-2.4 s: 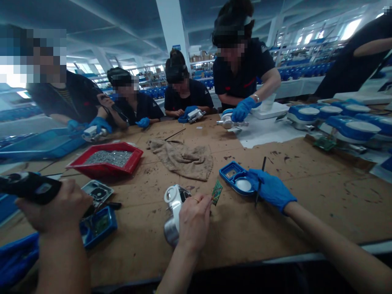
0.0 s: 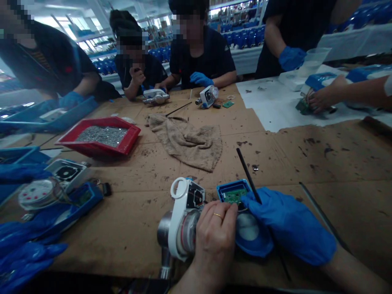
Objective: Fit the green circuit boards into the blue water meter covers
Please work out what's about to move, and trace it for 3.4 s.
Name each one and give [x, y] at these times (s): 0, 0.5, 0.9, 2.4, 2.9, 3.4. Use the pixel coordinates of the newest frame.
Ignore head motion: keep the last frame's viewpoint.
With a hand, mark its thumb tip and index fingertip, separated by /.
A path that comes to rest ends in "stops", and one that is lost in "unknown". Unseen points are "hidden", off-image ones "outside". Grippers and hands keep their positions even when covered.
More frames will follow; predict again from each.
white and steel water meter: [182, 224] [182, 224] [182, 224] [182, 224] [187, 224] [178, 241]
thin black rod: [260, 206] [262, 204] [261, 203] [281, 158] [277, 171] [296, 182]
white plastic ring: [179, 188] [179, 188] [179, 188] [179, 188] [181, 189] [251, 232]
left hand: [232, 211]/[238, 205] [235, 212]/[240, 207] [234, 205]/[239, 205] [232, 199]/[237, 202] [178, 186]/[181, 180] [236, 227]/[239, 227]
right hand: [253, 200]/[248, 210] [251, 196]/[247, 208] [252, 199]/[243, 204] [261, 172]/[254, 179] [257, 185]/[254, 190] [266, 191]/[263, 196]

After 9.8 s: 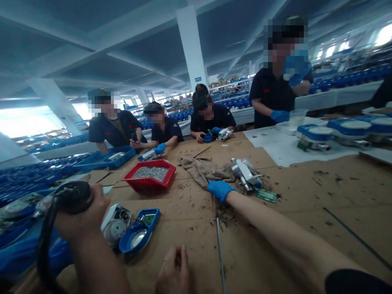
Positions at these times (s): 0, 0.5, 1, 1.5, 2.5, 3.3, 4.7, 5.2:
thin black rod: [214, 204] [294, 193] [271, 179] [296, 172] hidden [285, 193] hidden hidden
white and steel water meter: [245, 174] [251, 173] [246, 176] [252, 178] [233, 227] [232, 223] stops
green circuit board: [266, 195] [266, 195] [261, 194] [283, 184] hidden [267, 191] hidden hidden
left hand: [45, 197]/[57, 205] [252, 168]/[249, 160] [238, 168]/[253, 165] [242, 185]/[249, 164] [254, 213]/[238, 187] [257, 190]/[261, 193] [131, 196]/[156, 211] [15, 210]/[66, 212]
right hand: [206, 180]/[209, 181] [283, 186]/[272, 176] [268, 181]/[264, 174] [284, 180]/[280, 167] unknown

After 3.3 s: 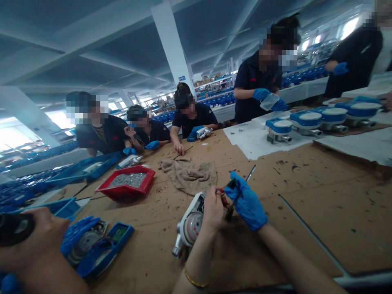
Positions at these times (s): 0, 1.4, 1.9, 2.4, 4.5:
thin black rod: [241, 189] hidden hidden [243, 195] [281, 250]
green circuit board: [230, 188] hidden hidden [229, 205] [234, 206]
blue water meter cover: hidden hidden hidden [226, 154] [238, 226]
left hand: [219, 189]/[224, 191] [67, 216]/[105, 224] outside [205, 213]/[204, 207] [225, 215]/[229, 216]

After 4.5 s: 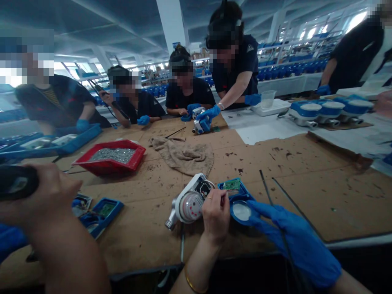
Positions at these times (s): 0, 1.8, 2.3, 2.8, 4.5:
thin black rod: [277, 225] [269, 177] [292, 167] [291, 167] [256, 167]
left hand: [225, 193]/[228, 195] [231, 194]/[236, 195] [229, 188]/[232, 189] [229, 186]/[231, 187] [226, 191]/[230, 192]
right hand: [256, 215]/[245, 201] [252, 171]/[246, 161] [290, 151]/[267, 164] [282, 152]/[266, 163] [243, 174]/[241, 181]

